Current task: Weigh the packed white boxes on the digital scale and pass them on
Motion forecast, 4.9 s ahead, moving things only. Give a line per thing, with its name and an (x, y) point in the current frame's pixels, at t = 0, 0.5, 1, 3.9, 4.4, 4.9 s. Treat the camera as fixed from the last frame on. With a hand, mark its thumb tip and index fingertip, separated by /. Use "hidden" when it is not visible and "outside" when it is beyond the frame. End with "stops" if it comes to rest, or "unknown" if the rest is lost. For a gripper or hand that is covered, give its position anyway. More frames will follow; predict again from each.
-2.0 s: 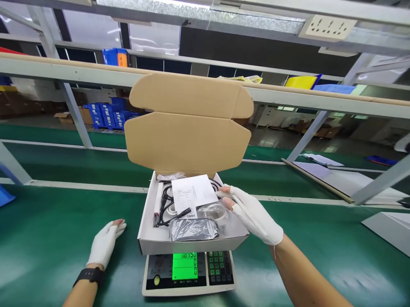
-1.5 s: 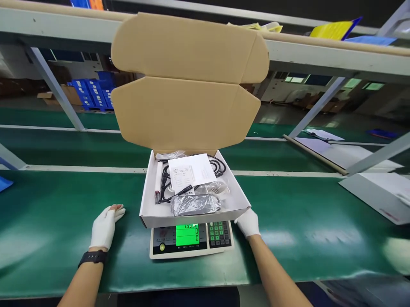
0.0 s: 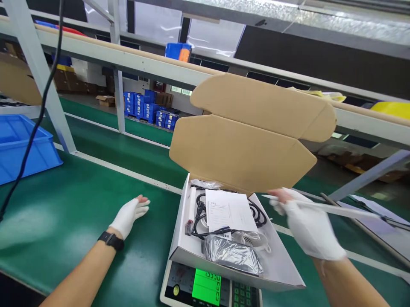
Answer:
white box with open brown lid and accessories: (232, 203) (226, 205) (224, 204) (237, 211) (351, 295) (401, 297)
thin white pen-like stick: (324, 207) (197, 178) (196, 176) outside outside outside
left hand: (141, 196)/(145, 198) (181, 153)/(186, 162) (183, 155)/(186, 168) (192, 233)/(189, 197) outside/(283, 269) outside/(340, 289)
right hand: (278, 188)/(270, 197) (187, 174)/(189, 174) (189, 170)/(191, 175) (300, 297)/(296, 279) unknown

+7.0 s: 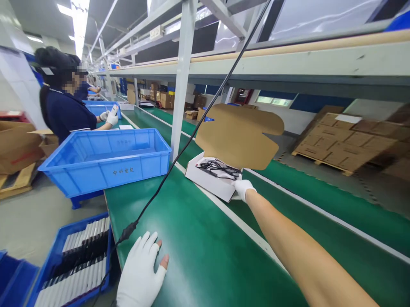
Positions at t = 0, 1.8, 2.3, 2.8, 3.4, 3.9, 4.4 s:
left hand: (165, 255)/(161, 241) outside outside outside outside outside outside

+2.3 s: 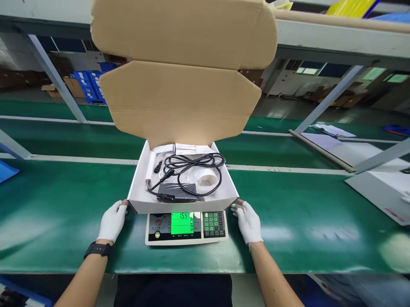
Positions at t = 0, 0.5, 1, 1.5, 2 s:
thin white pen-like stick: hidden (263, 148) (151, 140) (149, 141) (147, 141)
left hand: (126, 201)/(129, 206) (118, 177)/(125, 180) (129, 124)/(140, 138) stops
right hand: (237, 203)/(235, 198) (235, 137)/(229, 147) (142, 139)/(145, 140) stops

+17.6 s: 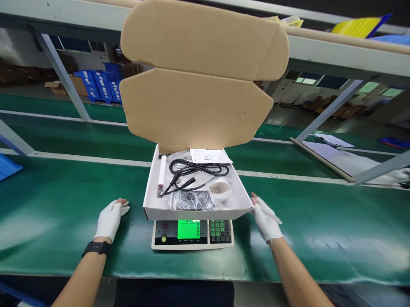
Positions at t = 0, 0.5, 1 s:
thin white pen-like stick: hidden (220, 137) (163, 144)
left hand: (122, 198)/(125, 200) (127, 158)/(136, 162) unknown
right hand: (252, 196)/(247, 193) (192, 134)/(192, 142) (156, 143)/(160, 145)

